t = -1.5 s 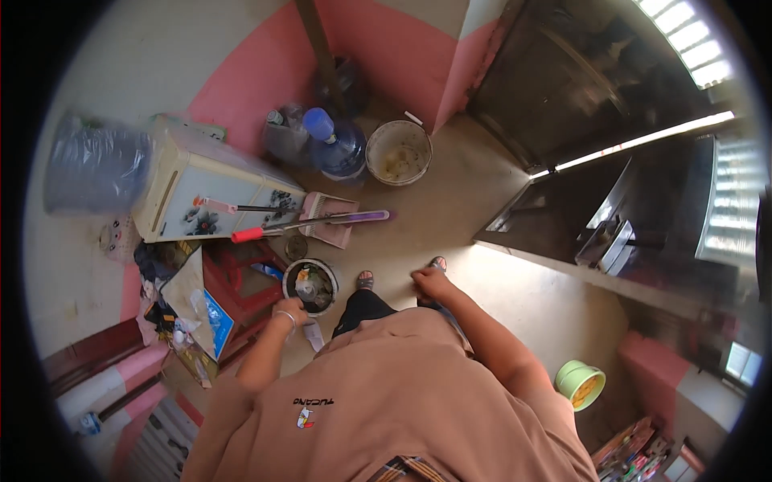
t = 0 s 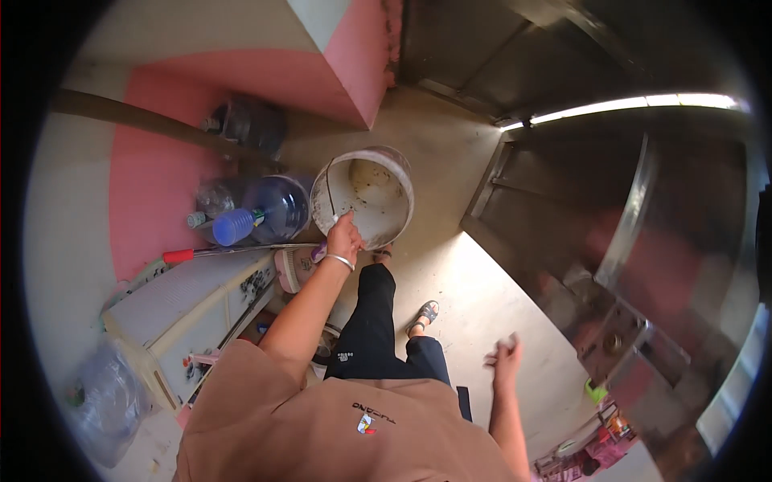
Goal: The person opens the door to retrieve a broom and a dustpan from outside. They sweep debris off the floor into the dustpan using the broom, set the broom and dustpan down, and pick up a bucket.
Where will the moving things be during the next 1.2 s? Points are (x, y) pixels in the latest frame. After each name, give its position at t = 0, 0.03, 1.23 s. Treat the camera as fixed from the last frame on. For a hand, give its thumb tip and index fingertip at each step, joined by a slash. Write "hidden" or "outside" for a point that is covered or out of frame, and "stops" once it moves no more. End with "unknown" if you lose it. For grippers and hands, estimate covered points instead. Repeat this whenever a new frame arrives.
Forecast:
dirty white plastic bucket: (363, 198) (365, 204) (506, 403)
left hand: (347, 208)/(344, 226) (351, 214)/(346, 233) (493, 343)/(504, 331)
right hand: (489, 353)/(500, 344) (506, 346)/(520, 335) (492, 401)/(483, 397)

